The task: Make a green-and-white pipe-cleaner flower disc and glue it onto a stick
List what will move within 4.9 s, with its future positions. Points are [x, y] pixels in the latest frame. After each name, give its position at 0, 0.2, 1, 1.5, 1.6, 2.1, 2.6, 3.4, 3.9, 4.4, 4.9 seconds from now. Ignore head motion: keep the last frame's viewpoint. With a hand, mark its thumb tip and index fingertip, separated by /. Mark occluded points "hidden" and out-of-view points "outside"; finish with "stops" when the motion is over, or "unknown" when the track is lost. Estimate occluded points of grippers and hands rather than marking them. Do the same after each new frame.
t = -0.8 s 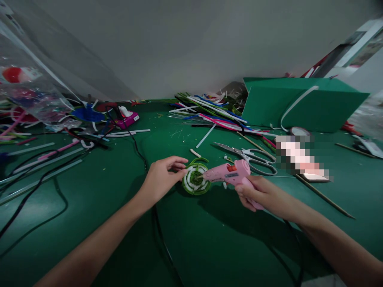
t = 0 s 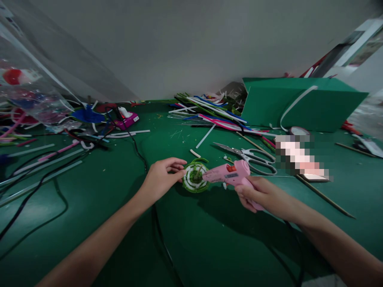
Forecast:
pink hot glue gun: [234, 173] [233, 174] [234, 172] [233, 173] [233, 173] [234, 170] [282, 142] [157, 158] stops
green-and-white pipe-cleaner disc: [196, 177] [196, 176] [195, 179] [196, 179] [196, 179] [197, 175] [192, 174] [125, 120] [187, 161] [216, 196] [217, 200]
left hand: [186, 170]/[188, 164] [187, 170]/[189, 164] [187, 171]/[191, 167] [187, 171]/[190, 167] [187, 171]/[190, 167] [187, 171]/[188, 167] [183, 170]/[186, 164] [114, 131]/[110, 123] [173, 157]/[174, 149] [203, 188]/[206, 182] [204, 190]/[206, 185]
right hand: [233, 186]/[250, 210] [232, 187]/[249, 210] [232, 185]/[249, 208] [232, 186]/[248, 209] [232, 186]/[249, 209] [233, 184]/[236, 195] [286, 147]/[260, 154] [163, 170]/[169, 159] [232, 171]/[227, 167] [242, 163]/[240, 165] [244, 164]/[242, 167]

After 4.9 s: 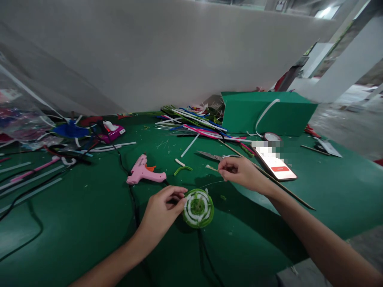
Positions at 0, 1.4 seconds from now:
short thin green stick: [218, 171] [215, 180]
left hand: [186, 199]/[188, 193] [184, 200]/[174, 203]
right hand: [221, 170]/[220, 174] [216, 177]/[216, 181]

